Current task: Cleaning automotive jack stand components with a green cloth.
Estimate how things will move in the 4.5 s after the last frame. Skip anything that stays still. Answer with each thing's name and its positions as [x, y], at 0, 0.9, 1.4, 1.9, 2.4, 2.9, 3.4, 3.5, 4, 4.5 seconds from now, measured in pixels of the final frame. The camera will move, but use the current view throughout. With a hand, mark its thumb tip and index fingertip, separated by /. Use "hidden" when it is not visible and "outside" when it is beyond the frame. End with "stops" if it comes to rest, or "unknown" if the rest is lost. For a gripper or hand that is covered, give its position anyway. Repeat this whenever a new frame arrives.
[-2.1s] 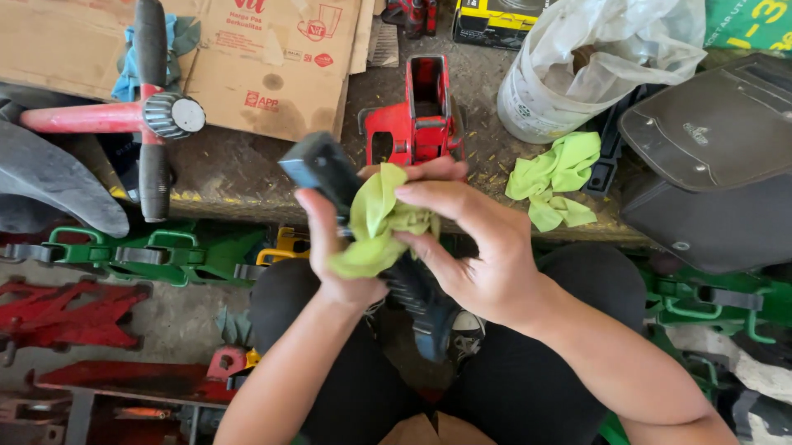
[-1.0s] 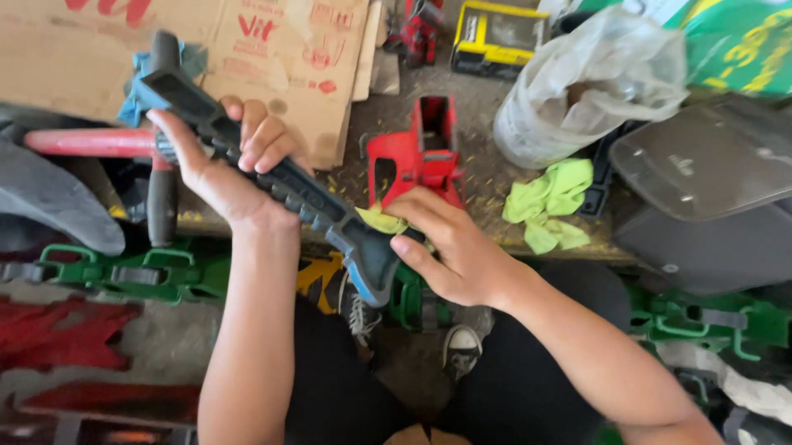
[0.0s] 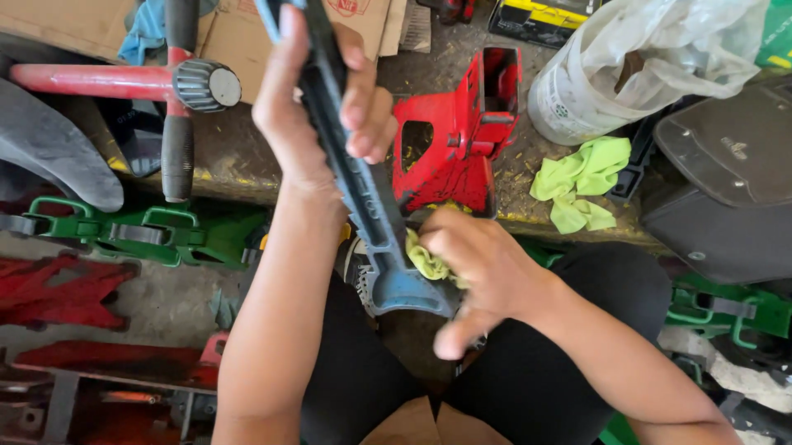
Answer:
dark toothed ratchet bar: [349, 155] [363, 125] [359, 129] [379, 136] [353, 137] [368, 131] [350, 130] [348, 129] [367, 127] [353, 128]
lime green wiping cloth: [431, 257] [484, 182] [471, 190] [476, 203] [526, 188] [467, 234] [505, 219] [519, 218] [481, 218] [471, 204]
left hand: [282, 18]/[354, 75] [311, 20]/[359, 54] [300, 26]/[346, 65] [365, 55]/[381, 101] [288, 74]/[342, 105] [329, 81]/[370, 108] [298, 69]/[344, 96] [291, 67]/[340, 93] [322, 67]/[361, 91] [295, 60]/[337, 82]
right hand: [431, 357]/[431, 249] [478, 199]/[508, 167] [455, 210]/[473, 191] [462, 224]/[475, 203] [513, 190]/[519, 149] [460, 245]/[473, 238] [489, 224]/[499, 208] [502, 218]/[504, 199] [471, 228]/[473, 214] [481, 224]/[474, 207]

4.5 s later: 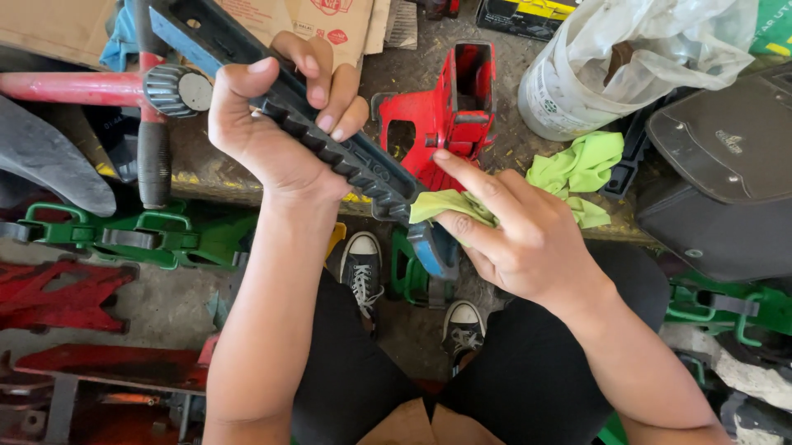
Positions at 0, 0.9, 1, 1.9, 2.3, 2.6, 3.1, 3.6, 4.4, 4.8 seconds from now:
dark toothed ratchet bar: [319, 133] [328, 139] [325, 132] [331, 144] [331, 143] [317, 133] [301, 134] [309, 143] [315, 147] [310, 160]
lime green wiping cloth: [448, 208] [471, 211] [446, 202] [509, 165] [452, 203] [447, 223] [464, 257] [448, 216] [430, 256] [426, 294]
left hand: [253, 65]/[299, 87] [275, 69]/[314, 79] [274, 70]/[312, 78] [268, 82]/[314, 90] [284, 101]/[330, 105] [265, 86]/[315, 91] [249, 87]/[296, 86] [247, 110]/[306, 109] [263, 105]/[325, 81] [273, 105]/[327, 89]
right hand: [459, 228]/[450, 211] [476, 230]/[478, 193] [465, 228]/[448, 195] [511, 177]/[514, 148] [448, 228]/[434, 197] [437, 240]/[430, 212] [460, 278]/[449, 241] [443, 235]/[435, 205] [420, 225]/[381, 243] [413, 243]/[371, 281]

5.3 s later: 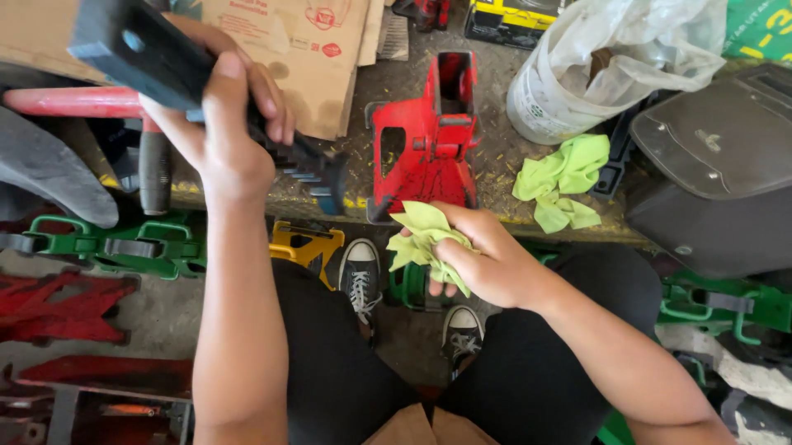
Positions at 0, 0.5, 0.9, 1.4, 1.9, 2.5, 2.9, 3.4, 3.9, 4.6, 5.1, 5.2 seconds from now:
dark toothed ratchet bar: [217, 105] [323, 93] [318, 108] [282, 118] [276, 107] stops
lime green wiping cloth: [428, 244] [463, 227] [489, 228] [576, 184] [595, 160] [501, 45] [464, 20] [443, 13] [487, 63] [498, 70] [508, 74] [510, 82]
left hand: [235, 57]/[234, 56] [362, 84]/[338, 86] [362, 136]/[356, 122] [271, 165]/[301, 128] [348, 139]/[330, 100] [442, 67]/[463, 52] [482, 60]/[435, 14] [483, 67]/[439, 5] [488, 86]/[479, 12] [494, 80]/[479, 35] [490, 81]/[472, 54] [492, 80]/[473, 49]
right hand: [439, 244]/[401, 223] [470, 229]/[443, 205] [498, 224]/[479, 217] [570, 184]/[558, 159] [619, 147]/[584, 140] [495, 56]/[493, 31] [469, 43]/[455, 35] [446, 22]/[446, 34] [484, 31]/[465, 51] [501, 68]/[475, 105] [494, 79]/[473, 81] [489, 93]/[472, 88]

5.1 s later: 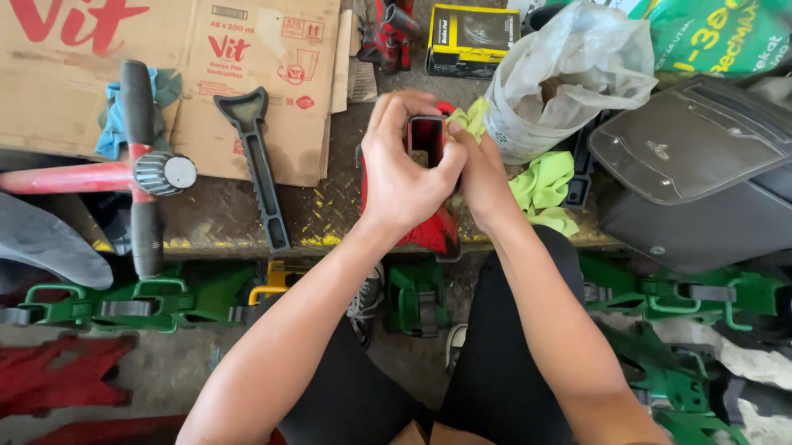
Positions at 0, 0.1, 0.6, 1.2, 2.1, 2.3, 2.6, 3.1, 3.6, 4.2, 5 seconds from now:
lime green wiping cloth: [468, 121] [471, 128] [468, 105] [469, 161] [471, 95] [465, 110] [460, 108] [476, 134] [435, 131] [412, 98] [450, 107]
left hand: [448, 138]/[429, 117] [450, 137]/[429, 115] [459, 117]/[433, 85] [427, 103]/[419, 93] [422, 111]/[429, 91] [416, 112]/[424, 90] [418, 113]/[425, 92] [416, 124]/[434, 103] [386, 132]/[422, 110] [354, 88]/[391, 70] [396, 114]/[414, 113]
right hand: [456, 127]/[438, 130] [453, 139]/[437, 136] [462, 111]/[441, 115] [467, 135]/[454, 155] [448, 120]/[436, 88] [456, 114]/[434, 98] [454, 116]/[440, 109] [471, 155]/[462, 120] [455, 139]/[451, 106] [433, 103]/[421, 99] [453, 108]/[463, 82]

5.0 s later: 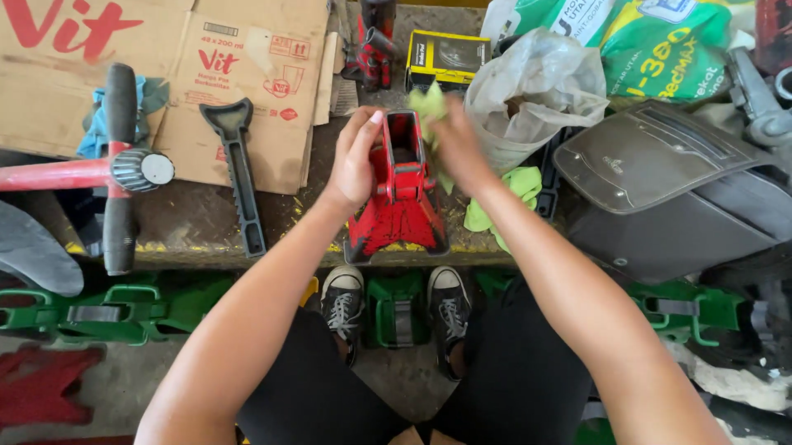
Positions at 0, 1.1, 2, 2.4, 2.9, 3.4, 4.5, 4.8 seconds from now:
lime green wiping cloth: [429, 117] [427, 120] [414, 111] [424, 113] [414, 106] [421, 126] [390, 98] [304, 48]
left hand: [375, 116]/[393, 118] [389, 101]/[409, 105] [407, 120]/[413, 90] [413, 99]/[413, 98] [417, 102]/[416, 96] [396, 130]/[401, 104] [391, 101]/[387, 88] [266, 29]/[262, 26]
right hand: [432, 118]/[442, 94] [453, 88]/[405, 100] [425, 77]/[403, 88] [422, 111]/[410, 95] [416, 105]/[418, 100] [418, 155]/[416, 98] [423, 115]/[410, 114] [429, 109]/[409, 119]

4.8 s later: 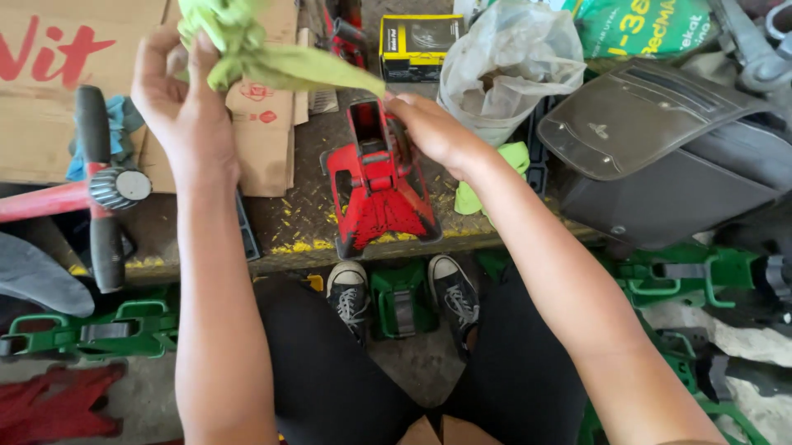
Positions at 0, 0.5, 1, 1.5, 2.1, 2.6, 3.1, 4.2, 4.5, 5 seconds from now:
lime green wiping cloth: [247, 49] [350, 141] [342, 139] [391, 86] [403, 127] [405, 127] hidden [406, 132] [399, 83] [340, 72]
left hand: [202, 34]/[200, 32] [343, 155]/[350, 137] [324, 144]/[341, 134] [346, 80]/[364, 52] [342, 99]/[383, 126] [353, 121]/[367, 100] [360, 119]/[351, 78] [351, 110]/[357, 95] [348, 105]/[361, 96] [350, 89]/[353, 80]
right hand: [392, 97]/[376, 109] [392, 122]/[385, 125] [387, 126]/[384, 117] [403, 92]/[384, 63] [391, 115]/[379, 119] [390, 129]/[394, 131] [369, 127]/[372, 134] [401, 135]/[398, 120] [402, 93]/[405, 77] [373, 78]/[344, 71]

